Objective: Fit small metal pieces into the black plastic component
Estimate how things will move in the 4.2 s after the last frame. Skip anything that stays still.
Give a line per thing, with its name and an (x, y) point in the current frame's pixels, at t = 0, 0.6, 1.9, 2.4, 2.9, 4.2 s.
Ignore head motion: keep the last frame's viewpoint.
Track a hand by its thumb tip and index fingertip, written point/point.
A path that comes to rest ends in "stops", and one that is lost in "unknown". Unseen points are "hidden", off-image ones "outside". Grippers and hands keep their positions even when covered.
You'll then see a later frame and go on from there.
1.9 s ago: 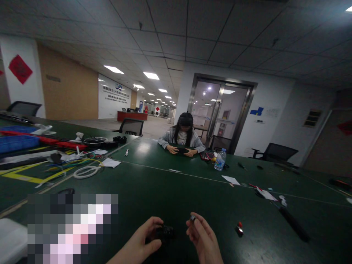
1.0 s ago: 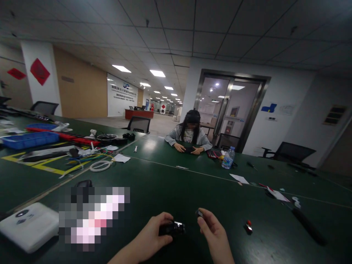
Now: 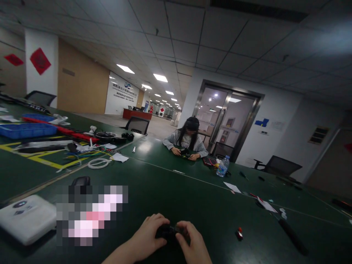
black plastic component: (167, 232) (166, 232) (170, 229) (173, 225) stops
small metal piece: (177, 228) (172, 236) (172, 231) (173, 226) stops
left hand: (164, 244)/(172, 226) (163, 243)/(172, 226) (166, 235)/(172, 220) (169, 228)/(171, 212) (170, 228)/(171, 216) (168, 227)/(170, 211)
right hand: (178, 235)/(175, 227) (176, 245)/(170, 236) (177, 242)/(175, 222) (176, 236)/(175, 222) (175, 234)/(175, 220) (174, 234)/(174, 219)

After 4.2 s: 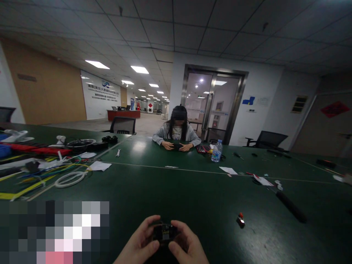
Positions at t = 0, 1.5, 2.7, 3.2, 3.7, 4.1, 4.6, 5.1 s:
small metal piece: (166, 235) (165, 234) (166, 239) (167, 239) (167, 238) (166, 238) (187, 217) (195, 218)
right hand: (169, 245)/(168, 224) (169, 244)/(170, 223) (169, 250)/(165, 239) (169, 249)/(165, 238) (170, 249)/(165, 239) (169, 249)/(165, 237) (187, 221)/(186, 214) (199, 221)/(196, 214)

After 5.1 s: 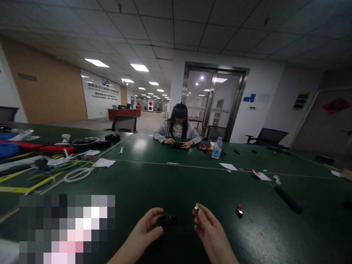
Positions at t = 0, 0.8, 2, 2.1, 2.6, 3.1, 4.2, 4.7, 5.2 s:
black plastic component: (167, 220) (166, 221) (167, 226) stops
small metal piece: (196, 209) (198, 211) (173, 227) (172, 231) (170, 227) (169, 231) hidden (170, 227) (170, 227)
left hand: (163, 228)/(164, 213) (162, 227)/(164, 211) (167, 236)/(167, 217) (167, 237)/(168, 218) (164, 232)/(165, 215) (165, 233)/(169, 222) (161, 233)/(165, 206) (162, 234)/(166, 214) (163, 234)/(167, 216)
right hand: (200, 211)/(197, 205) (201, 210)/(198, 210) (176, 236)/(171, 228) (176, 239)/(169, 230) (177, 240)/(175, 215) (175, 237)/(169, 228) unknown

